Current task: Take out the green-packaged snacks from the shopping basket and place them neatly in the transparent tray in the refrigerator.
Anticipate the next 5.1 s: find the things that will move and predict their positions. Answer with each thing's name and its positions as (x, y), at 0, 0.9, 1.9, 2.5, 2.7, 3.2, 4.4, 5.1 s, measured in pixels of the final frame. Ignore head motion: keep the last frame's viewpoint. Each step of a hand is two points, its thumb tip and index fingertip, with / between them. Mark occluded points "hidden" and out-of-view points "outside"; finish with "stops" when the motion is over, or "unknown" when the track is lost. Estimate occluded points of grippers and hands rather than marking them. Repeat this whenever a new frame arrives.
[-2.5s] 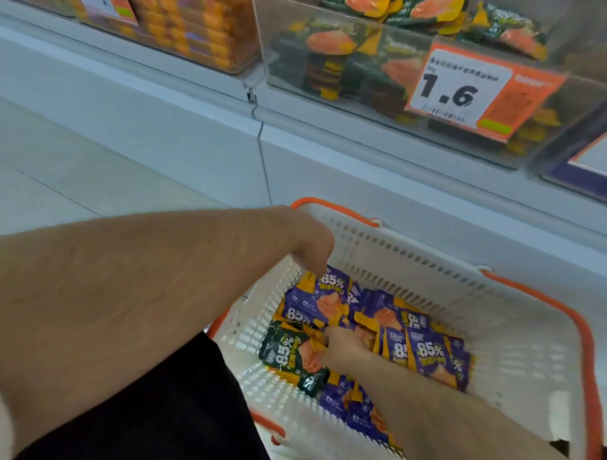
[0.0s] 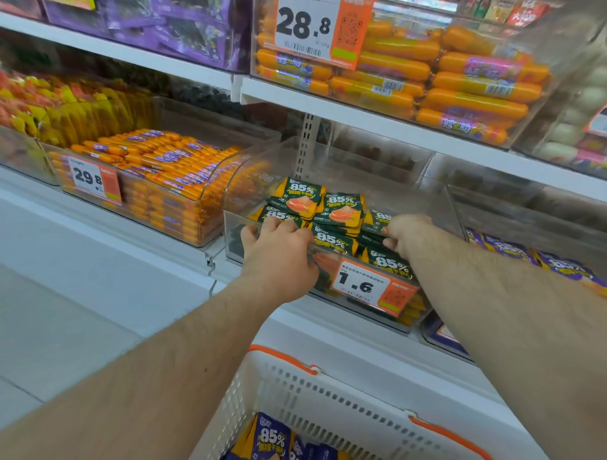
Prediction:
green snack packet: hidden hidden outside outside (274, 414) (282, 302) (273, 218) (277, 223)
left hand: (313, 253)/(311, 236) (335, 258)/(332, 245) (276, 436)/(269, 415) (312, 386)/(306, 364) (301, 352)/(291, 319) (259, 260)/(263, 255) (268, 237)/(258, 239) (351, 435)/(348, 447)
right hand: (392, 227)/(394, 228) (384, 220)/(388, 209) outside outside (328, 421)/(295, 410) (318, 331)/(309, 315) (284, 223)/(282, 224) outside

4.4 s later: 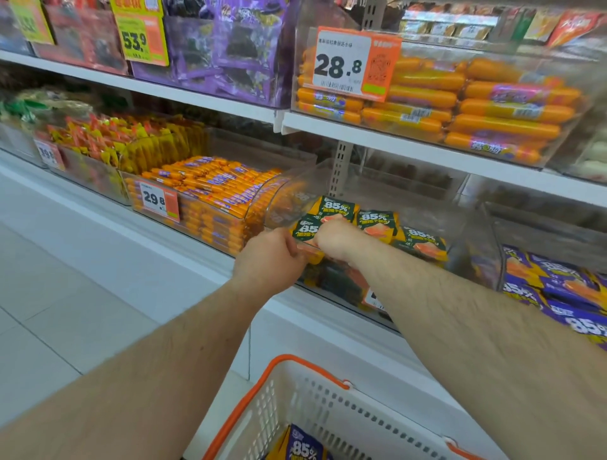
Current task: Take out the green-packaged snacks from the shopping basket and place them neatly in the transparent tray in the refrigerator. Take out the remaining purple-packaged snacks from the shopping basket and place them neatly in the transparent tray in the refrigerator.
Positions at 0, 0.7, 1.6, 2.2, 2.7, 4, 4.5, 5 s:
purple snack packet: hidden hidden outside (510, 416) outside outside stops
left hand: (304, 252)/(295, 254) (384, 454)/outside outside/(394, 453) (499, 381)/(489, 372) (557, 363)/(565, 316) outside outside (408, 459)/(378, 420)
right hand: (318, 239)/(317, 240) outside outside (519, 403)/(551, 380) outside outside outside outside/(413, 452)

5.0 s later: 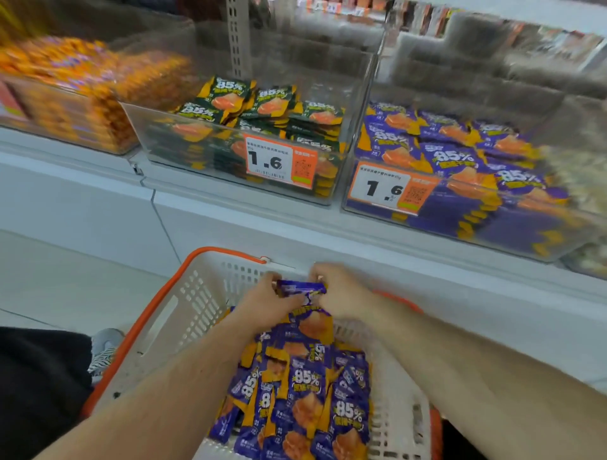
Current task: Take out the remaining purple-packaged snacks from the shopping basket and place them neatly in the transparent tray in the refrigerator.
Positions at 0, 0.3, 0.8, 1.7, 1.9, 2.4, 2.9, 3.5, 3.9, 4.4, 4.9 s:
purple snack packet: (306, 308) (350, 225) (498, 112) (531, 181) stops
purple snack packet: (305, 396) (305, 396) (305, 396) (305, 396) (305, 396) (305, 396) (304, 387) (293, 360) (326, 251) (430, 105) (396, 102)
left hand: (306, 296)/(286, 277) (336, 241)/(343, 223) (483, 141)/(465, 128) (457, 194)/(465, 168) (454, 194)/(466, 171) (314, 294)/(324, 297) (291, 317)/(297, 309) (285, 320)/(281, 298) (308, 263)/(318, 250) (378, 107)/(365, 113) (357, 138)/(337, 158)
right hand: (319, 300)/(311, 290) (364, 204)/(378, 181) (501, 154)/(512, 123) (551, 188)/(551, 193) (561, 182)/(562, 176) (329, 288)/(325, 291) (292, 400)/(316, 346) (306, 342)/(303, 341) (346, 221)/(352, 208) (447, 148)/(449, 113) (395, 114)/(405, 110)

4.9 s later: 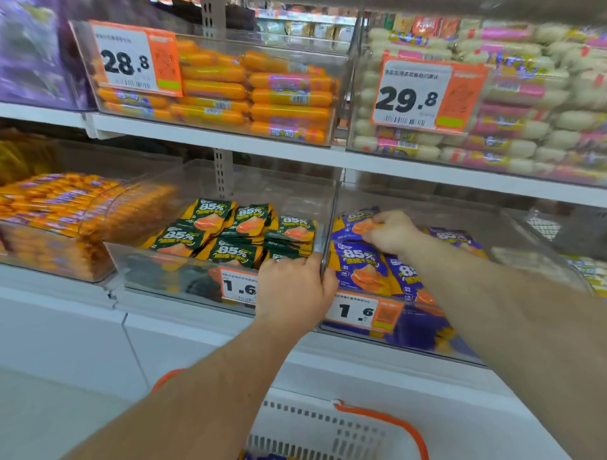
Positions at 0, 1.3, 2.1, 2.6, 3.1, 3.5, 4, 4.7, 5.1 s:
purple snack packet: outside outside outside outside (311, 363) (364, 274) (419, 230) (402, 234) (407, 234)
left hand: (325, 266)/(309, 282) outside outside outside (289, 368)/(301, 356) (327, 269)/(334, 265) (342, 271)/(331, 244) (344, 266)/(338, 233) (295, 378)/(295, 358)
right hand: (360, 233)/(369, 227) outside outside outside (349, 326)/(353, 323) (386, 296)/(386, 261) (433, 233)/(434, 231) (416, 227)/(425, 230) (305, 363)/(307, 368)

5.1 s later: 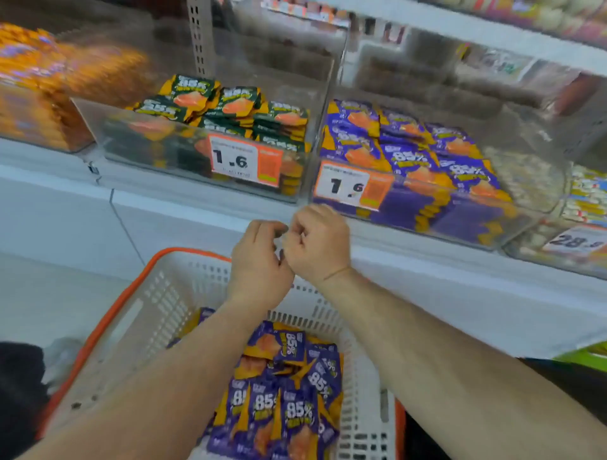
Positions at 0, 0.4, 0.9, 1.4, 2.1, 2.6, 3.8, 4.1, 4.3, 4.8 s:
purple snack packet: (299, 426) (297, 427) (298, 409) (322, 272) (459, 112) (457, 126) (444, 132) (453, 136) stops
left hand: (284, 246)/(285, 232) (264, 336)/(266, 328) (269, 346)/(268, 333) (304, 278)/(315, 265) (425, 119)/(419, 128) (394, 154)/(368, 132) (392, 148)/(380, 139) (357, 157)/(369, 139) (301, 242)/(306, 226) (261, 331)/(261, 323)
right hand: (295, 229)/(296, 235) (298, 381)/(299, 390) (305, 377)/(306, 380) (319, 235)/(317, 228) (456, 143)/(472, 121) (474, 125)/(476, 126) (462, 118)/(471, 126) (386, 134)/(380, 146) (319, 220)/(320, 230) (306, 365)/(313, 372)

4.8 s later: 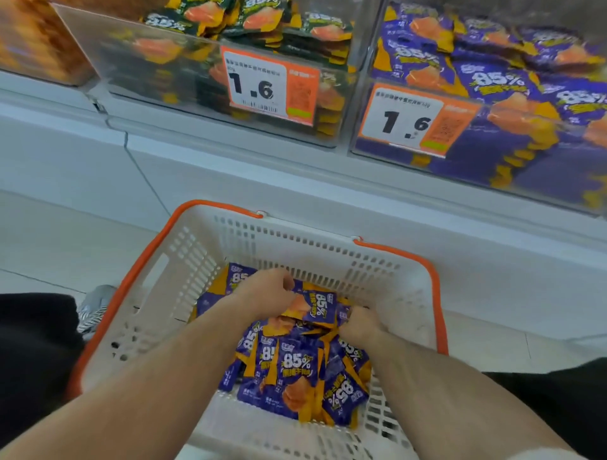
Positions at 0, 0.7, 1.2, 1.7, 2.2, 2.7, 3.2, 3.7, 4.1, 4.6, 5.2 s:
purple snack packet: (351, 351) (361, 299) (368, 188) outside (418, 61) (422, 58) stops
purple snack packet: hidden hidden hidden hidden hidden hidden (333, 363) (323, 341) (345, 261) (401, 121) (513, 81)
left hand: (290, 292)/(291, 283) (307, 277)/(307, 271) (335, 204)/(348, 201) (373, 65)/(359, 20) (348, 140)/(348, 64) (308, 257)/(315, 242) (300, 308)/(300, 304) (299, 299)/(292, 284) (329, 224)/(319, 210) (389, 133)/(398, 104) (390, 175)/(415, 89)
right hand: (337, 325)/(343, 333) (357, 265)/(362, 273) (389, 154)/(401, 121) (499, 14)/outside (417, 69)/(449, 79) (330, 209)/(327, 211) (328, 351)/(330, 353) (342, 314)/(334, 315) (370, 221)/(362, 227) (427, 118)/(466, 59) (560, 49)/(537, 72)

